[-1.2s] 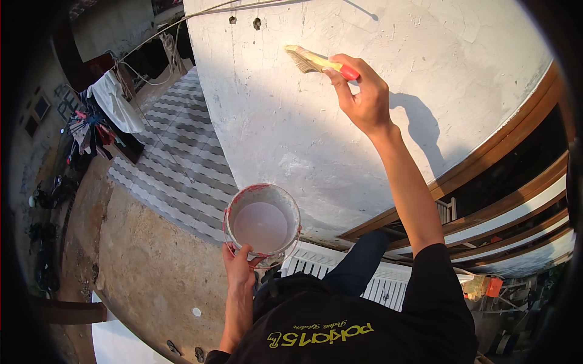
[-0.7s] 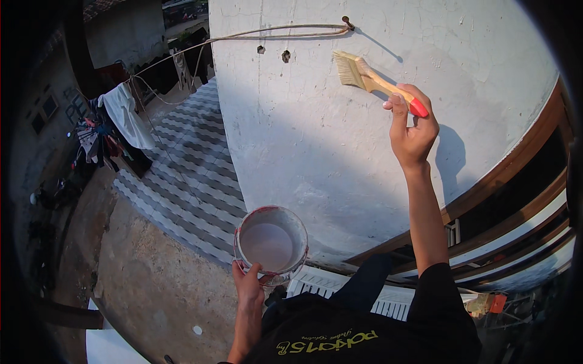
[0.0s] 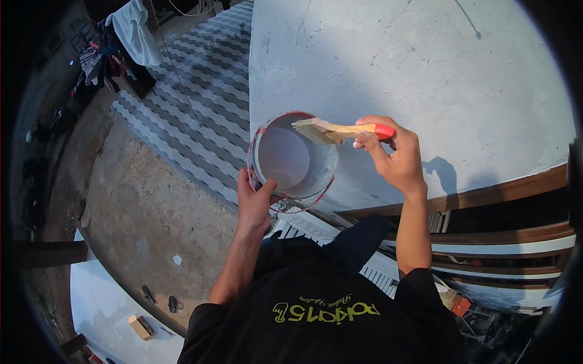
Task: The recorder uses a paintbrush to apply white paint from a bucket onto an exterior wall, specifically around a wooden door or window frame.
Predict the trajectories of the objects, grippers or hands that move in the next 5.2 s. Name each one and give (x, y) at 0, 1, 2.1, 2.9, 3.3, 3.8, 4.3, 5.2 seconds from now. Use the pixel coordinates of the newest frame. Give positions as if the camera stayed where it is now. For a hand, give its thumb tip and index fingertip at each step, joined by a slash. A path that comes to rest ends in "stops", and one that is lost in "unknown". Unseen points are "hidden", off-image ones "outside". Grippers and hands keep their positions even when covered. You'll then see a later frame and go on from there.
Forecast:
wooden paintbrush with red handle tip: (339, 131) (327, 156) (324, 20) (310, 42) (318, 22) (303, 46) outside (337, 15)
small paint bucket with red rim: (293, 159) (296, 155) (295, 132) (267, 172) (260, 183) (254, 186) (249, 189) (250, 190)
left hand: (273, 181)/(261, 172) (277, 177)/(266, 167) (282, 154)/(267, 152) (257, 198)/(245, 190) (250, 210)/(238, 200) (244, 213)/(234, 206) (241, 215)/(230, 214) (241, 216)/(230, 210)
right hand: (363, 133)/(361, 122) (343, 153)/(341, 150) (337, 25)/(344, 13) (330, 44)/(337, 33) (323, 39)/(330, 29) (317, 38)/(322, 28) outside (343, 20)/(349, 10)

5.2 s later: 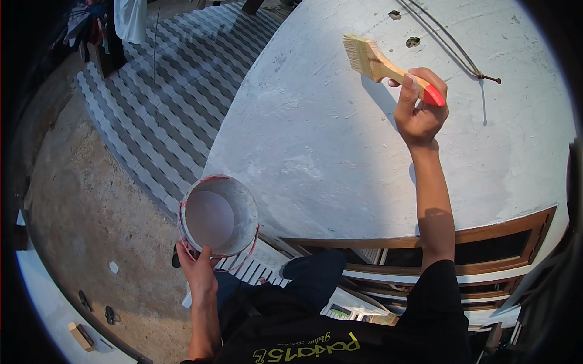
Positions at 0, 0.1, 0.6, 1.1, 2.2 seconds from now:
wooden paintbrush with red handle tip: (390, 68) (360, 82) (436, 85) (445, 120) (286, 226)
small paint bucket with red rim: (219, 217) (220, 218) (220, 224) (229, 226) (283, 224)
left hand: (207, 247)/(194, 237) (208, 246)/(196, 237) (208, 252)/(195, 240) (214, 251)/(201, 245) (267, 244)/(257, 227)
right hand: (392, 76)/(405, 69) (373, 82)/(384, 75) (440, 96)/(454, 94) (458, 136)/(471, 134) (294, 233)/(293, 223)

